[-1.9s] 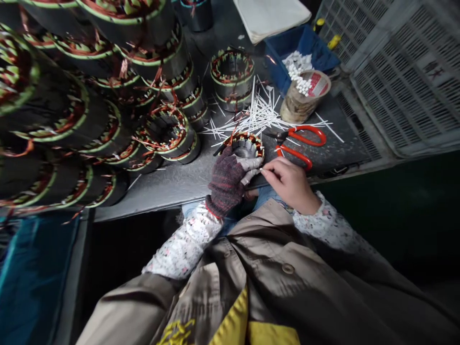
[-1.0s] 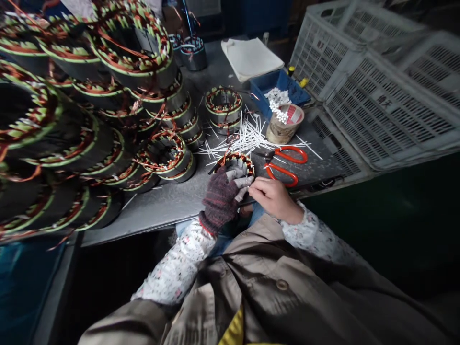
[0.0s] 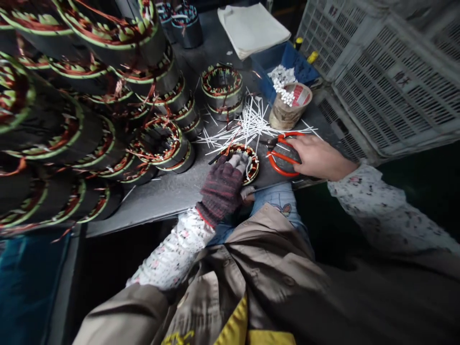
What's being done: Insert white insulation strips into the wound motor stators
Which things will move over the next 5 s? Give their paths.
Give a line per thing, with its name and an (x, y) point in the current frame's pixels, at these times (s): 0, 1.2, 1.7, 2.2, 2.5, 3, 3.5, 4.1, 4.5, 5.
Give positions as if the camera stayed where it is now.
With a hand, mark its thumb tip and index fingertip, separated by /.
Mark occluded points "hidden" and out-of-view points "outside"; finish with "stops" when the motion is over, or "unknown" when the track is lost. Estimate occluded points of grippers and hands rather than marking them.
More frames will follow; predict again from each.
wound motor stator: (239, 165) (236, 166) (226, 160) (153, 128) (144, 128) stops
wound motor stator: (222, 85) (222, 85) (222, 85) (222, 85) (222, 85) (227, 86) (236, 94) (238, 167) (239, 164) (238, 161)
red-handled scissors: (283, 151) (282, 176) (276, 153) (277, 151) (279, 150) (283, 147) (288, 145) (282, 147) stops
white insulation strip: hidden hidden hidden hidden hidden hidden hidden (315, 93) (251, 168) (266, 183)
left hand: (254, 188)/(246, 169) (246, 190)/(240, 176) (233, 167)/(229, 165) (174, 142)/(152, 143) (212, 124)/(205, 82) (224, 110)/(230, 89) (248, 108)/(236, 104) (239, 211)/(239, 202) (252, 177)/(248, 161) (254, 179)/(250, 161)
right hand: (290, 163)/(282, 145) (273, 178)/(264, 168) (270, 156)/(270, 139) (270, 156)/(269, 146) (270, 155)/(270, 148) (270, 155)/(269, 149) (277, 149)/(274, 143) (309, 95)/(303, 96) (264, 190)/(257, 191) (280, 201)/(275, 207)

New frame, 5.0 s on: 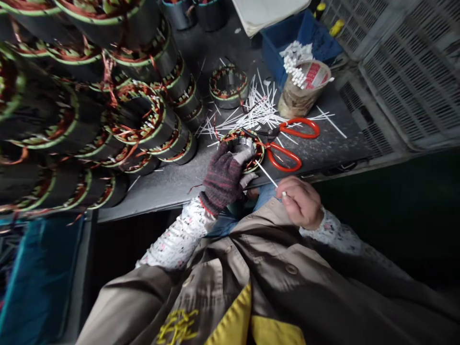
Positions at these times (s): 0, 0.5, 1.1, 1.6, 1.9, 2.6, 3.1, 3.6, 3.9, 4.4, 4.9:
white insulation strip: (269, 177) (258, 165) (254, 165) (258, 171) (252, 138) hidden hidden hidden hidden hidden hidden
white insulation strip: hidden hidden hidden hidden hidden hidden (323, 79) (272, 172) (272, 176) (260, 165) (263, 165)
left hand: (257, 172)/(253, 153) (249, 163)/(246, 140) (250, 167)/(254, 162) (251, 171)/(245, 169) (258, 173)/(251, 172) (247, 164)/(236, 164) (249, 178)/(245, 171) (254, 168)/(249, 148) (257, 169)/(246, 138) (252, 162)/(253, 144) (252, 161)/(257, 158)
right hand: (283, 198)/(277, 204) (259, 163)/(259, 170) (253, 165)/(263, 178) (273, 169)/(277, 186) (270, 130)/(271, 152) (248, 173)/(250, 173) (322, 77)/(321, 77) (282, 203)/(279, 208) (285, 197)/(289, 207) (262, 171)/(259, 175) (269, 166)/(258, 172)

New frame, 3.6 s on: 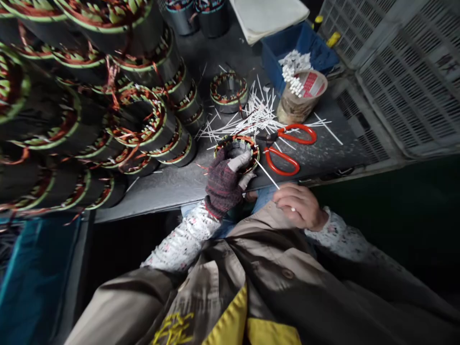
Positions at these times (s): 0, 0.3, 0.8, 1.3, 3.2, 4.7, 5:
white insulation strip: (269, 176) (269, 180) (257, 170) (259, 170) hidden hidden hidden
white insulation strip: hidden hidden hidden hidden (300, 94) (252, 171) (248, 172)
left hand: (251, 173)/(246, 153) (254, 173)/(244, 143) (250, 167)/(250, 149) (250, 166)/(254, 163) unknown
right hand: (278, 207)/(275, 213) (281, 201)/(285, 211) (259, 176)/(256, 179) (266, 171)/(255, 177) (299, 99)/(303, 102) (255, 172)/(254, 181) (249, 171)/(256, 181)

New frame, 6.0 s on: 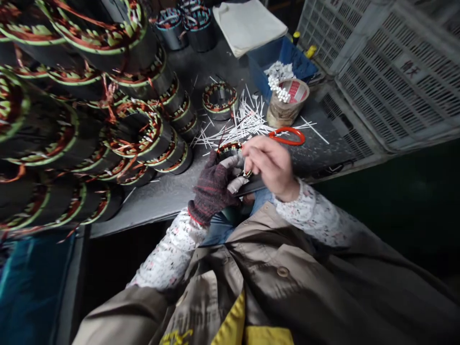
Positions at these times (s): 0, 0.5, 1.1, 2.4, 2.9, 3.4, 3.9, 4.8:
wound motor stator: (232, 164) (231, 166) (230, 167) (113, 111) (117, 113) (110, 112) stops
wound motor stator: (220, 100) (220, 100) (220, 100) (215, 104) (211, 138) (220, 167) (220, 161) (223, 164)
red-handled scissors: (285, 137) (276, 152) (285, 169) hidden (276, 147) stops
white insulation strip: hidden hidden hidden hidden hidden (288, 98) (293, 99) (241, 186)
left hand: (244, 179)/(241, 166) (246, 188)/(233, 177) (243, 189)/(234, 177) (156, 139)/(126, 134) (159, 141)/(131, 131) (236, 192)/(227, 163) (240, 201)/(234, 195) (236, 173)/(241, 169)
right hand: (250, 148)/(254, 160) (282, 154)/(270, 139) (277, 171)/(269, 158) (214, 120)/(216, 113) (210, 160)/(214, 153) (288, 109)/(283, 107) (294, 100)/(299, 103) (240, 186)/(242, 187)

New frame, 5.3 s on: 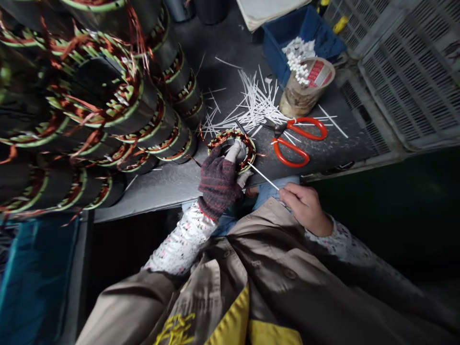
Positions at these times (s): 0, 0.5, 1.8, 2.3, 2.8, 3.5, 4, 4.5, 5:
wound motor stator: (232, 153) (232, 154) (230, 155) (230, 156) (233, 154) (232, 153) (233, 149) (247, 150) (235, 153)
white insulation strip: (264, 177) (262, 174) (252, 166) (252, 166) (252, 167) hidden hidden hidden hidden
left hand: (251, 172)/(241, 143) (252, 172)/(240, 141) (248, 168)/(251, 160) (247, 168)/(251, 160) (246, 170)/(251, 161) (251, 177)/(251, 170) unknown
right hand: (279, 191)/(290, 206) (275, 185)/(284, 199) (252, 165)/(260, 178) (253, 165)/(259, 177) (248, 167)/(256, 176) (252, 133)/(253, 151) (241, 170)/(241, 160) (263, 150)/(268, 154) (315, 89)/(308, 89)

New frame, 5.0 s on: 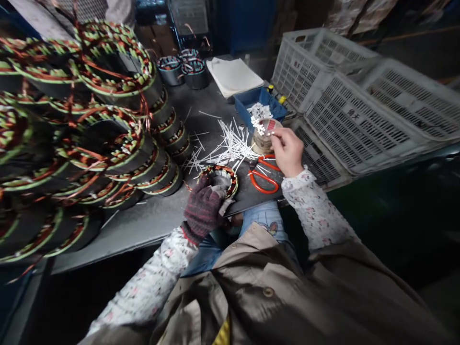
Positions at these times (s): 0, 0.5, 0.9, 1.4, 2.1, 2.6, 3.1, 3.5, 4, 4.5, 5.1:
wound motor stator: (218, 185) (218, 185) (219, 183) (218, 184) (217, 184) (217, 183) (226, 181) (228, 182) (223, 183) stops
white insulation strip: (271, 133) (279, 194) (246, 204) (234, 196) (234, 195) (238, 199) (238, 168) hidden hidden hidden hidden
white insulation strip: hidden hidden hidden hidden hidden hidden hidden (274, 132) (254, 186) (244, 204) (236, 195)
left hand: (230, 199)/(228, 196) (233, 198)/(226, 176) (234, 198)/(225, 176) (227, 194)/(230, 188) (229, 197)/(232, 190) (229, 199)/(227, 196) (236, 202)/(241, 190) (230, 196)/(234, 194) (235, 200)/(231, 195) (237, 201)/(231, 178) (232, 198)/(234, 193)
right hand: (272, 138)/(268, 138) (274, 192)/(270, 193) (265, 226)/(262, 231) (236, 197)/(235, 203) (233, 193)/(238, 202) (252, 204)/(249, 214) (239, 175)/(242, 182) (275, 132)/(279, 134) (259, 220)/(258, 223) (254, 216)/(253, 222) (238, 194)/(241, 203)

